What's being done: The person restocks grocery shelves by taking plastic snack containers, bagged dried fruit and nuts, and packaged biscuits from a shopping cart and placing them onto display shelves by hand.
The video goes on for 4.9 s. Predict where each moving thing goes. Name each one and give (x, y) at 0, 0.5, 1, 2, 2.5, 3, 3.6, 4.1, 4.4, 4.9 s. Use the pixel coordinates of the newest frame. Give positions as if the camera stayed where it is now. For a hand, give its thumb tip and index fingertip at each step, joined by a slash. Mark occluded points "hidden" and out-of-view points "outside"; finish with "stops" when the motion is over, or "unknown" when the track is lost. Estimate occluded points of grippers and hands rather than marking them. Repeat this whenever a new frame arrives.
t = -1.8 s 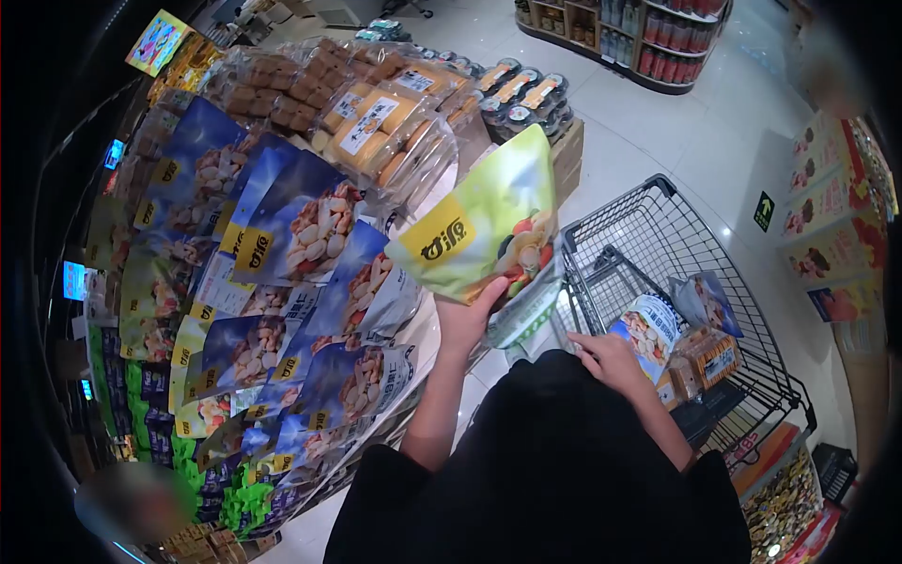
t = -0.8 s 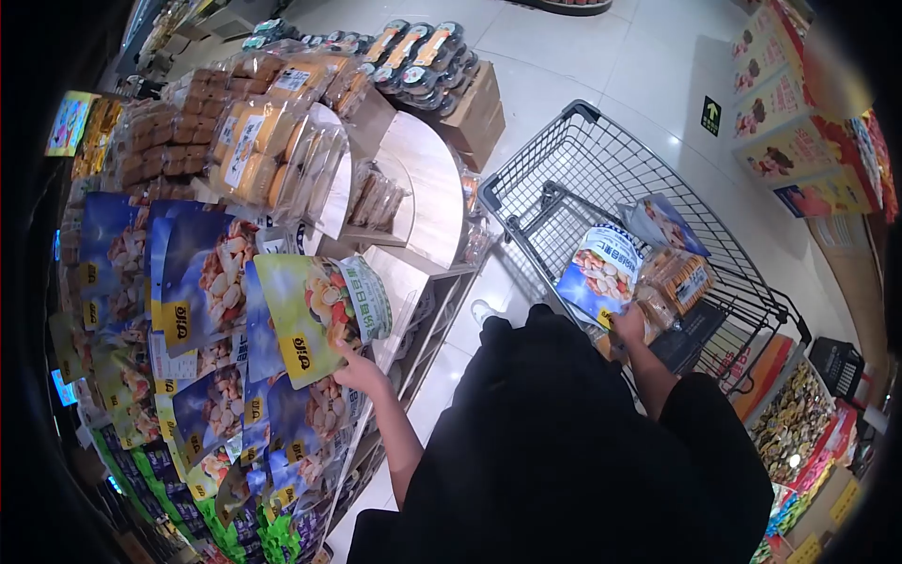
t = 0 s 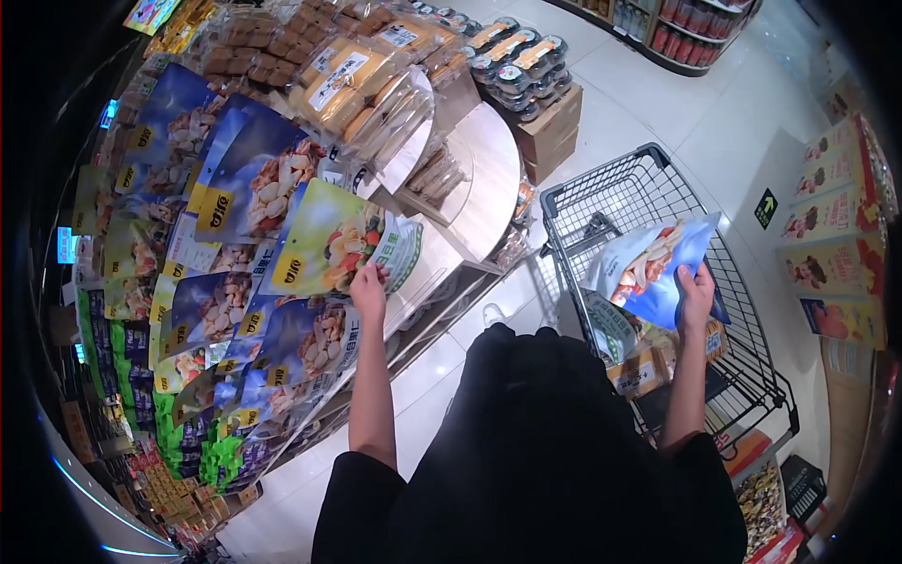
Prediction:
green snack bag: (342, 247) (348, 214) stops
blue mixed nut bag: (653, 268) (494, 246) (351, 304) (350, 269) (367, 294) (362, 290) (360, 275) stops
blue mixed nut bag: (716, 303) (716, 303) (716, 303) (695, 275) (667, 300) (648, 323) (410, 400) (313, 429) (319, 452) (325, 391)
left hand: (370, 263)/(380, 266) (470, 309)/(477, 307) (392, 305)/(389, 292) (399, 314)/(392, 310) (407, 313)/(397, 309) (384, 313)/(382, 308) (470, 395)/(486, 387) (325, 391)/(329, 358) (326, 398)/(330, 361) (330, 366)/(340, 341)
right hand: (680, 266)/(678, 256) (504, 228)/(499, 215) (356, 312)/(354, 304) (705, 285)/(718, 276) (685, 298)/(689, 296) (703, 310)/(705, 301) (487, 350)/(487, 344) (345, 426)/(327, 428) (370, 444)/(341, 459) (366, 346)/(335, 319)

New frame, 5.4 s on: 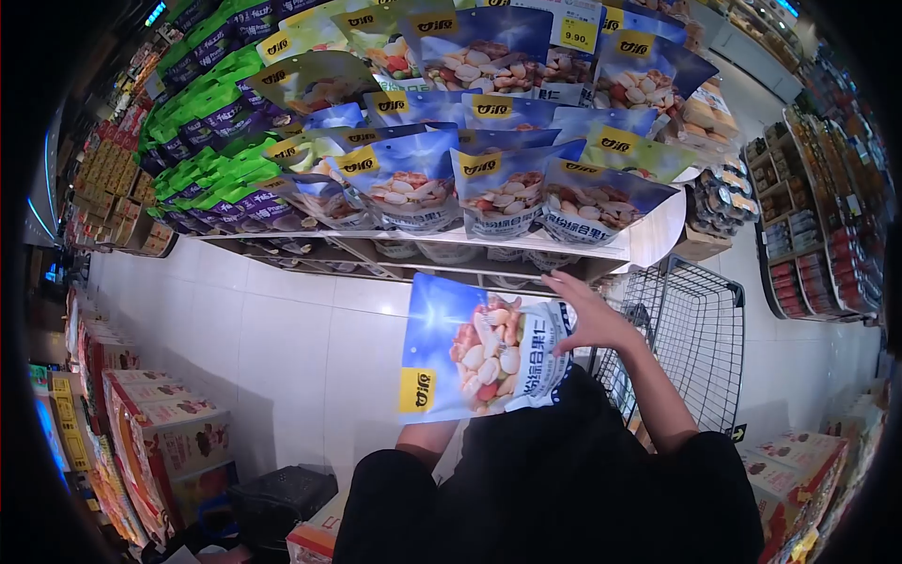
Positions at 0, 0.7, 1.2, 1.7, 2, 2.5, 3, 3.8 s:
blue mixed nut bag: (486, 348) (519, 204) (498, 214) (506, 198) (525, 205) (538, 196) stops
green snack bag: (650, 381) (650, 381) (650, 381) (650, 381) (650, 381) (650, 381) (650, 375) (709, 328)
left hand: (495, 325)/(505, 314) (484, 224)/(509, 228) (466, 234)/(479, 226) (493, 215)/(510, 224) (500, 212)/(507, 226) (517, 224)/(504, 234) (583, 352)/(580, 355) (706, 324)/(712, 338)
right hand: (557, 334)/(559, 276) (563, 238)/(571, 217) (556, 242)/(553, 228) (557, 224)/(554, 215) (572, 234)/(579, 218) (668, 344)/(668, 342) (617, 399)/(642, 378) (715, 406)/(717, 398)

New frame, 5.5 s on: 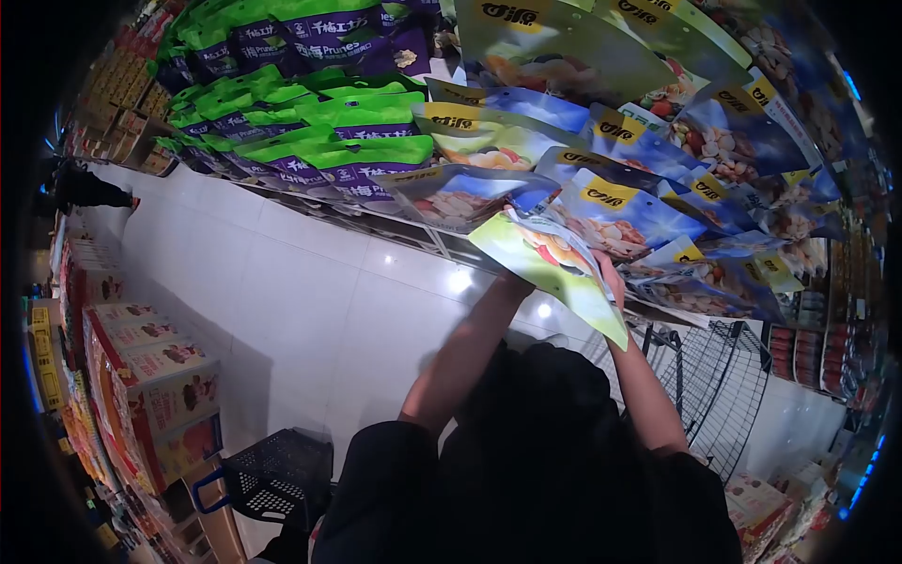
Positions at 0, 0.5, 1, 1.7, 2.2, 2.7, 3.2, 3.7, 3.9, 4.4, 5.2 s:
green snack bag: (552, 268) (570, 231) (577, 231) (608, 258) stops
wire shopping cart: (705, 388) (705, 388) (705, 388) (705, 388) (705, 388) (742, 470) (755, 457) (767, 435) (761, 436) (745, 440) (730, 435)
left hand: (528, 264)/(520, 237) (499, 194)/(532, 198) (517, 199)/(524, 198) (523, 272)/(527, 273) (579, 356)/(578, 357) (627, 406)/(619, 405) (542, 369)/(537, 362) (731, 404)/(727, 403) (738, 427)/(737, 424) (711, 448)/(710, 441) (700, 455)/(703, 436)
right hand: (579, 274)/(589, 251) (581, 270)/(599, 265) (557, 265)/(549, 252) (647, 381)/(649, 376) (676, 463)/(685, 463) (694, 460)/(690, 464) (715, 451)/(709, 456) (714, 451)/(707, 457) (708, 453)/(703, 457) (711, 462)/(708, 458) (712, 464)/(712, 457)

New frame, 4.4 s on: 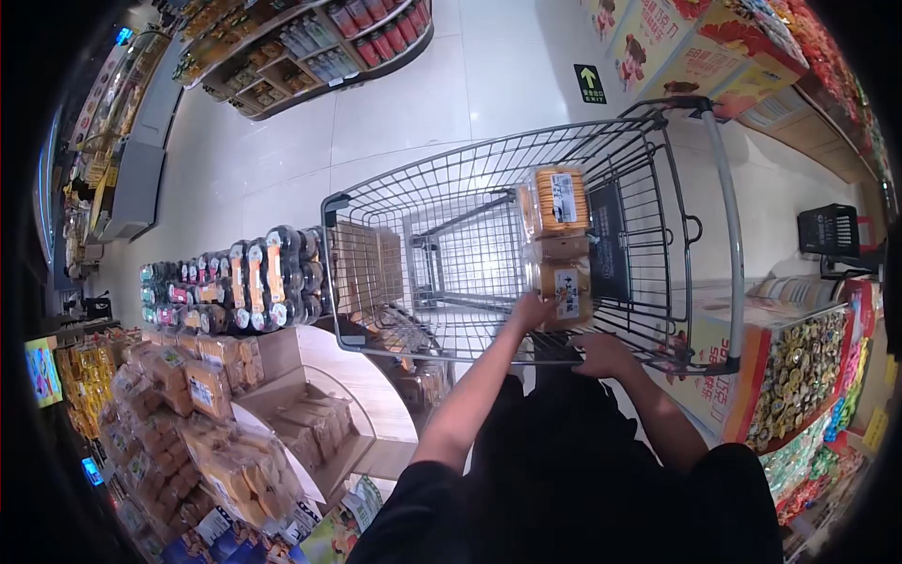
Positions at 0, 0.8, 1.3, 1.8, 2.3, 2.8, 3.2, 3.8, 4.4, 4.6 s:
wire shopping cart: (528, 240) (528, 250) (488, 258) (437, 267) (446, 264) (445, 255) (441, 234) stops
clear box of round biscuits: (562, 293) (560, 298) (550, 274) (360, 346) (404, 410) (391, 409) (388, 419) stops
clear box of round biscuits: hidden hidden hidden (525, 280) (525, 280) (525, 280) (525, 280) (524, 269) (453, 282) (328, 344)
left hand: (558, 307)/(547, 294) (576, 293)/(545, 279) (550, 294)/(522, 289) (360, 378)/(357, 371) (411, 424)/(407, 417) (394, 425)/(400, 406) (430, 408)/(436, 407) (463, 435)/(468, 433) (472, 431)/(479, 431) (453, 433)/(460, 429)
right hand: (575, 370)/(572, 347) (579, 372)/(568, 345) (571, 366)/(559, 340) (583, 345)/(574, 334) (579, 311)/(573, 293) (579, 322)/(575, 300) (552, 265)/(552, 248) (515, 262)/(496, 231) (466, 253)/(461, 226) (360, 308)/(339, 279)

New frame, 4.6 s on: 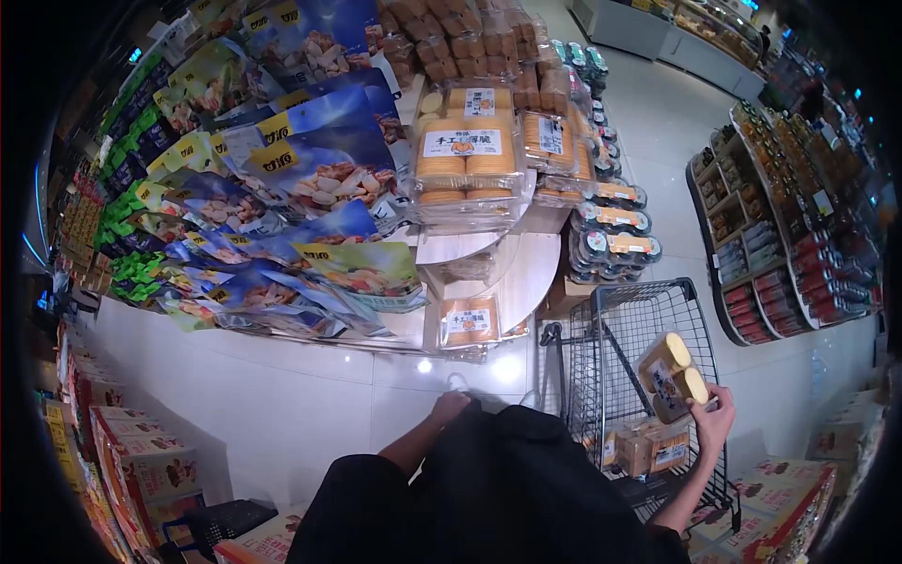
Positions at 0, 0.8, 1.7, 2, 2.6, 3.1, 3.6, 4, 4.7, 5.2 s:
clear box of round biscuits: (671, 376) (498, 353) (464, 321) (462, 321) (462, 321) (462, 321) (462, 321) (462, 321) (462, 321) hidden
clear box of round biscuits: hidden hidden (587, 445) (587, 445) (579, 442) (582, 446) (604, 432) (655, 341) (507, 330) (467, 323)
left hand: (470, 398)/(466, 400) (475, 356)/(482, 354) (445, 335)/(453, 334) (444, 333)/(450, 339) (467, 325)/(465, 330) (474, 354)/(467, 355) (493, 381)/(487, 382) (497, 372)/(492, 377) (487, 334)/(498, 332) (453, 331)/(469, 339)
right hand: (688, 403)/(702, 390) (522, 354)/(544, 341) (618, 427)/(614, 431) (584, 457)/(581, 463) (596, 431)/(609, 425) (599, 432)/(613, 427) (605, 434)/(617, 434) (674, 370)/(674, 371) (583, 350)/(581, 351) (600, 454)/(602, 457)

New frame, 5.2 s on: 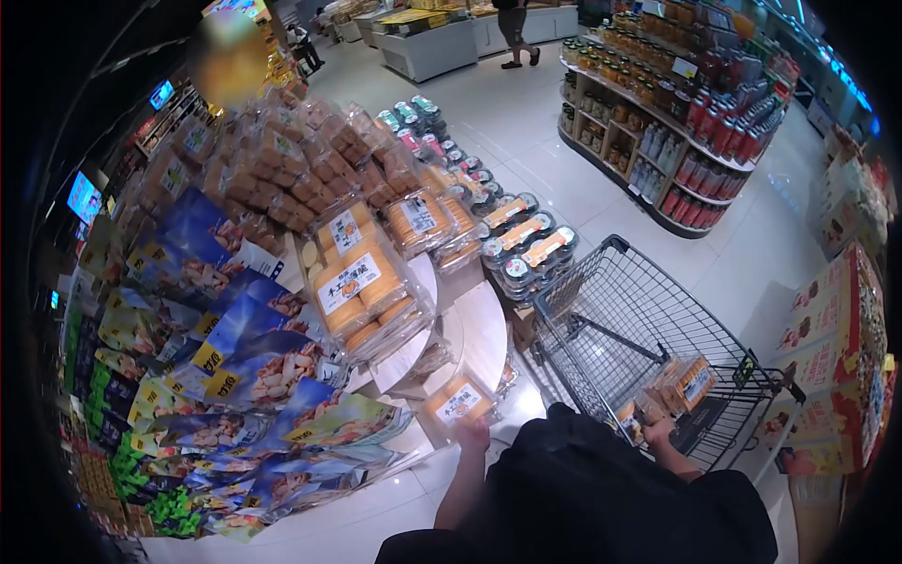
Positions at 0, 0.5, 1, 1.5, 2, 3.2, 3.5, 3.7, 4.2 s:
clear box of round biscuits: (651, 406) (651, 406) (648, 421) (653, 412) (652, 385) (459, 406) stops
left hand: (452, 417)/(470, 414) (449, 418)/(461, 421) (467, 419)/(472, 430) (497, 426)/(492, 428) (500, 419)/(500, 421) (447, 425)/(469, 419) (439, 428)/(466, 431) (443, 423)/(460, 435) (493, 413)/(493, 432)
right hand: (642, 426)/(646, 426) (634, 427)/(642, 428) (629, 426)/(635, 424) (663, 414)/(653, 424) (672, 402)/(668, 396) (571, 342)/(567, 345) (635, 393)/(635, 395) (619, 419)/(622, 412) (629, 404)/(630, 400)

